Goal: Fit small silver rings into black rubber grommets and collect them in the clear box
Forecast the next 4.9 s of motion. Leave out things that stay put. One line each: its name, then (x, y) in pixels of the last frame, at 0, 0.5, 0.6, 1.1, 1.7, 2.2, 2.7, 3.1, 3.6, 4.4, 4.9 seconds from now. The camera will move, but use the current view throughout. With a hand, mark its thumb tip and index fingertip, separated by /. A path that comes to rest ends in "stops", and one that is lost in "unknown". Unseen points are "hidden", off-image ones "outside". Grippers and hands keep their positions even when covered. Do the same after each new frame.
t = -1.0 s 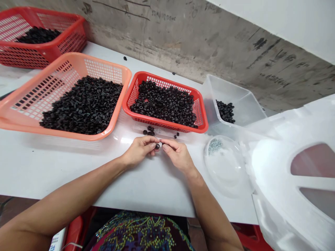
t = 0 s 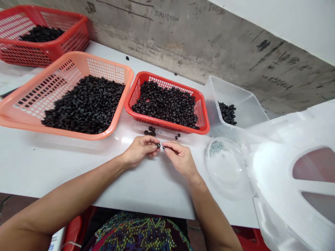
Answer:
black rubber grommet: (158, 146) (159, 146) (159, 147) (160, 148) (161, 151) (158, 152) (161, 151) (162, 150) (194, 133) (249, 105) hidden
left hand: (160, 147)/(160, 142) (160, 147)/(160, 143) (160, 148)/(160, 144) (160, 150)/(162, 147) (158, 152)/(165, 151) (156, 152)/(162, 152) (159, 152)/(166, 152) (162, 154)/(166, 141) (162, 155)/(164, 143) (143, 135)/(147, 129) (145, 136)/(147, 130)
right hand: (167, 148)/(160, 144) (166, 149)/(164, 147) (167, 148)/(164, 146) (164, 150)/(162, 149) (165, 152)/(162, 152) (162, 152)/(159, 153) (163, 154)/(159, 150) (165, 152)/(158, 147) (157, 154)/(152, 151) (243, 109)/(256, 96) (174, 137)/(173, 137)

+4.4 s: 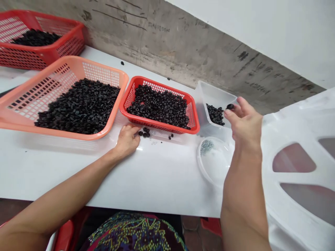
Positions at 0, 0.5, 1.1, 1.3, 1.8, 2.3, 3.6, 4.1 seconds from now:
black rubber grommet: hidden hidden hidden (147, 134) (154, 148) stops
small black rubber insert: hidden hidden hidden hidden (169, 137) (169, 137) hidden (161, 146)
left hand: (138, 135)/(142, 130) (139, 136)/(142, 131) (140, 133)/(142, 132) (146, 137)/(148, 133) (154, 151)/(154, 144) stops
right hand: (225, 110)/(236, 99) (167, 136)/(166, 137) (164, 137)/(162, 139) (163, 141)/(162, 141) (161, 148)/(156, 148) (159, 151)/(151, 144) (170, 142)/(166, 139) (163, 145)/(162, 144)

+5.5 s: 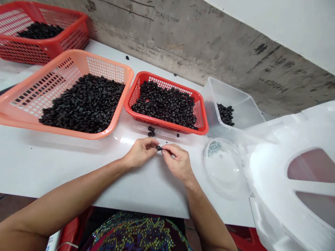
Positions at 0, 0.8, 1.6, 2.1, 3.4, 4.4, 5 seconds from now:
left hand: (158, 150)/(160, 147) (156, 153)/(161, 153) (159, 153)/(164, 154) (152, 142)/(154, 138) (145, 128)/(147, 127) (143, 128)/(145, 125) (146, 128)/(148, 127)
right hand: (164, 151)/(160, 149) (163, 153)/(162, 155) (164, 156)/(156, 148) (161, 156)/(155, 150) (175, 163)/(172, 155) (174, 163)/(169, 160) (174, 161)/(169, 156)

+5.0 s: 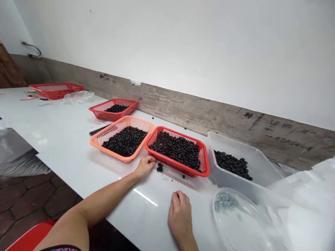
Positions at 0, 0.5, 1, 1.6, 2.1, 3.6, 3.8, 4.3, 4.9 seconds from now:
black rubber grommet: hidden hidden hidden hidden hidden (149, 176) (149, 176) (161, 177) (163, 179)
left hand: (154, 163)/(156, 162) (166, 154)/(168, 152) (170, 156)/(171, 150) (172, 142)/(171, 141) (155, 166)/(155, 164) (148, 163)/(150, 160) (147, 178)/(151, 173) (159, 177)/(162, 178) (163, 182)/(165, 178)
right hand: (176, 201)/(171, 193) (176, 203)/(171, 194) (174, 203)/(170, 194) (174, 203)/(170, 193) (174, 202)/(170, 192) (176, 195)/(171, 188) (171, 182)/(167, 178) stops

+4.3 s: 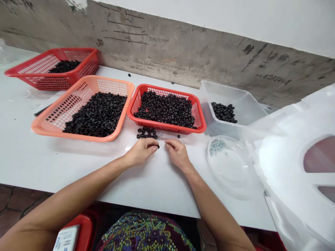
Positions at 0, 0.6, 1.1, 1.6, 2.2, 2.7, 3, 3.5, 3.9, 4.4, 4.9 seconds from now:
black rubber grommet: (158, 146) (161, 148) (162, 153) (162, 153) (160, 150) (160, 150) (160, 150) (161, 150) (162, 152) (161, 153) (160, 155)
small black rubber insert: (178, 136) (178, 136) (178, 136) (178, 136) (175, 141) (170, 146) (167, 150) (165, 151) (164, 152) hidden hidden
left hand: (157, 147)/(159, 148) (161, 151)/(163, 146) (163, 155)/(167, 152) (162, 155)/(169, 154) (161, 150)/(162, 147) (161, 151)/(162, 148) (162, 151)/(162, 148) (162, 152)/(162, 149) (163, 153)/(163, 151) (160, 154)/(164, 153) (158, 155)/(162, 158)
right hand: (167, 144)/(164, 144) (169, 148)/(165, 147) (164, 153)/(164, 149) (163, 153)/(163, 151) (179, 139)/(176, 136) (171, 147)/(169, 144) (168, 150)/(167, 148) (168, 152)/(165, 152) (168, 152)/(164, 154) (167, 155)/(163, 159) (164, 156)/(160, 158)

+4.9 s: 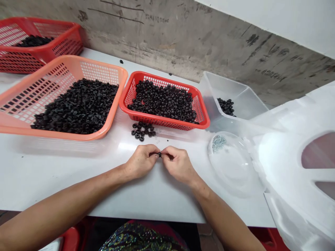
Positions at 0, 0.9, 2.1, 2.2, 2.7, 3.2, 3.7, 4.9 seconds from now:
black rubber grommet: (160, 154) (163, 154) (193, 132) (225, 116) hidden hidden hidden hidden
black rubber grommet: hidden hidden hidden hidden hidden hidden (150, 133) (157, 148)
left hand: (158, 155)/(162, 157) (162, 157)/(166, 149) (148, 136)/(151, 131) (143, 131)/(147, 128) (140, 135)/(143, 129) (149, 139)/(152, 132) (148, 134)/(150, 132) (160, 152)/(159, 145)
right hand: (164, 155)/(160, 158) (166, 158)/(157, 151) (197, 135)/(193, 126) (223, 117)/(225, 106) (177, 131)/(171, 128) (154, 135)/(152, 134) (160, 133)/(153, 129) (165, 145)/(163, 144)

